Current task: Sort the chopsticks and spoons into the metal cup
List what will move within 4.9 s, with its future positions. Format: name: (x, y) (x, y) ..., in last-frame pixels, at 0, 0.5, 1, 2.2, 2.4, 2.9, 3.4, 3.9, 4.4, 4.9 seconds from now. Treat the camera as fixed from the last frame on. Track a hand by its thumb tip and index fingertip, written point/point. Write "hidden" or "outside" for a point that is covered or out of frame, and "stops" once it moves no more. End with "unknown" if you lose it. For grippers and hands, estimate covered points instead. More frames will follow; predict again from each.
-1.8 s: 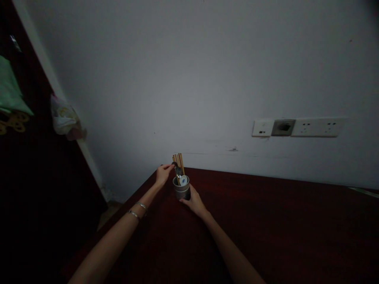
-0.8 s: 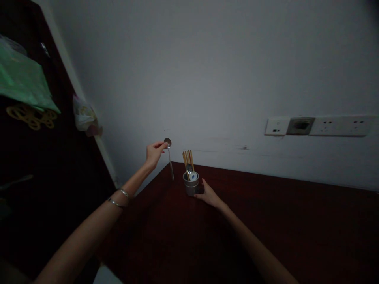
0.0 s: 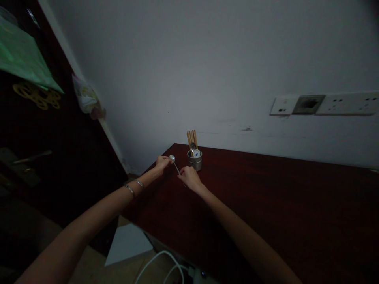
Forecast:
long-handled metal spoon: (176, 167) (179, 175) (179, 179) stops
short metal spoon: (193, 147) (193, 147) (193, 147) (193, 147) (193, 147) (193, 147) (193, 147) (192, 135) (201, 128) (210, 150)
left hand: (172, 160)/(172, 160) (173, 170)/(173, 170) (171, 174)/(171, 172) (182, 149)/(182, 146) (183, 145)/(183, 144) (190, 147)/(190, 147) (190, 145)/(191, 146) (188, 127)/(189, 128) (196, 119)/(195, 119) (195, 146)/(194, 147)
right hand: (179, 176)/(180, 175) (184, 181)/(183, 182) (183, 183)/(183, 184) (190, 171)/(191, 172) (202, 154)/(205, 150) (195, 160)/(200, 147) (194, 161)/(198, 148) (199, 150)/(202, 140) (201, 135)/(202, 134) (210, 154)/(211, 154)

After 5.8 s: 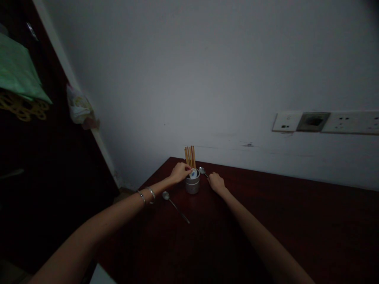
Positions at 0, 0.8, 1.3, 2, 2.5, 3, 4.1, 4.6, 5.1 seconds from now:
white ceramic spoon: (194, 174) (188, 155) (158, 176) (153, 209) (154, 212) stops
left hand: (193, 170)/(192, 172) (183, 145)/(184, 146) (154, 171)/(154, 173) (149, 208)/(147, 211) (150, 207)/(148, 211) (155, 198)/(151, 202) (173, 171)/(173, 172) (191, 159)/(191, 160) (187, 155)/(188, 158)
right hand: (209, 179)/(210, 179) (209, 165)/(209, 162) (175, 195)/(170, 180) (156, 218)/(155, 220) (157, 221)/(156, 222) (158, 225)/(157, 224) (176, 209)/(174, 201) (205, 185)/(200, 183) (210, 181)/(205, 179)

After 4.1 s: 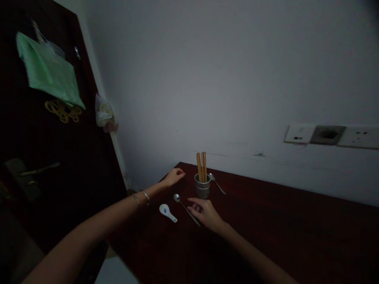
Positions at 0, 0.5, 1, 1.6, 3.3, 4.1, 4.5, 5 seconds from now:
wooden chopstick: hidden hidden (199, 165) (195, 147) (215, 217) (217, 220) stops
wooden chopstick: hidden hidden (200, 165) (196, 146) (187, 176) (184, 178) stops
wooden chopstick: hidden hidden hidden hidden hidden hidden (204, 167) (208, 157)
wooden chopstick: hidden hidden hidden hidden hidden hidden (206, 166) (209, 156)
left hand: (185, 174)/(185, 175) (202, 164)/(202, 165) (199, 160)/(199, 162) (192, 133)/(192, 135) (193, 175)/(192, 177) (189, 164)/(191, 165) (188, 167)/(191, 166) (193, 153)/(194, 152)
right hand: (190, 208)/(186, 201) (217, 189)/(212, 187) (222, 185)/(217, 183) (222, 167)/(218, 165) (222, 224)/(217, 225) (208, 166)/(209, 162) (204, 167)/(204, 169) (208, 151)/(208, 153)

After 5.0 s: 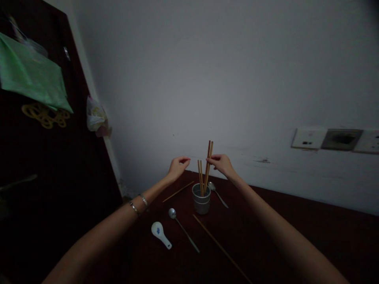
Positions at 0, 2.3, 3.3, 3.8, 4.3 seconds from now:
wooden chopstick: (207, 167) (172, 187) (173, 183) stops
wooden chopstick: (208, 168) (239, 207) stops
wooden chopstick: (200, 177) (200, 177) (200, 177) (183, 157) (147, 215)
wooden chopstick: (202, 177) (202, 177) (202, 177) (220, 159) (230, 224)
left hand: (190, 162)/(191, 161) (178, 178)/(178, 179) (200, 177)/(200, 179) (181, 149)/(181, 150) (154, 198)/(150, 201)
right hand: (207, 159)/(207, 161) (230, 186)/(231, 188) (202, 175)/(201, 174) (223, 151)/(221, 149) (222, 206)/(221, 207)

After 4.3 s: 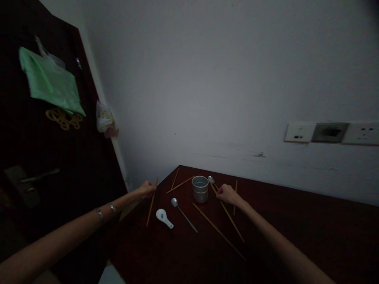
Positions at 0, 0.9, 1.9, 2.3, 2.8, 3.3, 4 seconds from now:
wooden chopstick: (152, 202) (148, 227) stops
wooden chopstick: (226, 211) (222, 211) (219, 203) stops
left hand: (158, 189)/(155, 191) (152, 207)/(150, 209) (283, 234)/(276, 223) (291, 244)/(278, 228) (292, 246)/(279, 230) stops

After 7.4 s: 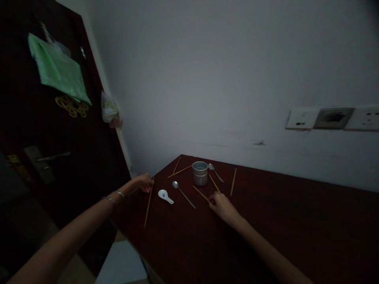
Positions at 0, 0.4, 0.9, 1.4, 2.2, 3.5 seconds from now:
wooden chopstick: (216, 207) (230, 202) (284, 229) (311, 256) (297, 250) (298, 246)
wooden chopstick: (149, 203) (157, 180) (251, 211) (299, 244) (287, 240) (289, 238)
left hand: (156, 185)/(152, 187) (164, 160)/(163, 163) (244, 173)/(242, 177) (285, 189)/(278, 191) (281, 193)/(275, 192) (284, 198)/(281, 197)
right hand: (212, 202)/(209, 205) (225, 194)/(222, 194) (269, 211)/(268, 209) (295, 233)/(288, 227) (284, 231)/(277, 224) (282, 222)/(284, 220)

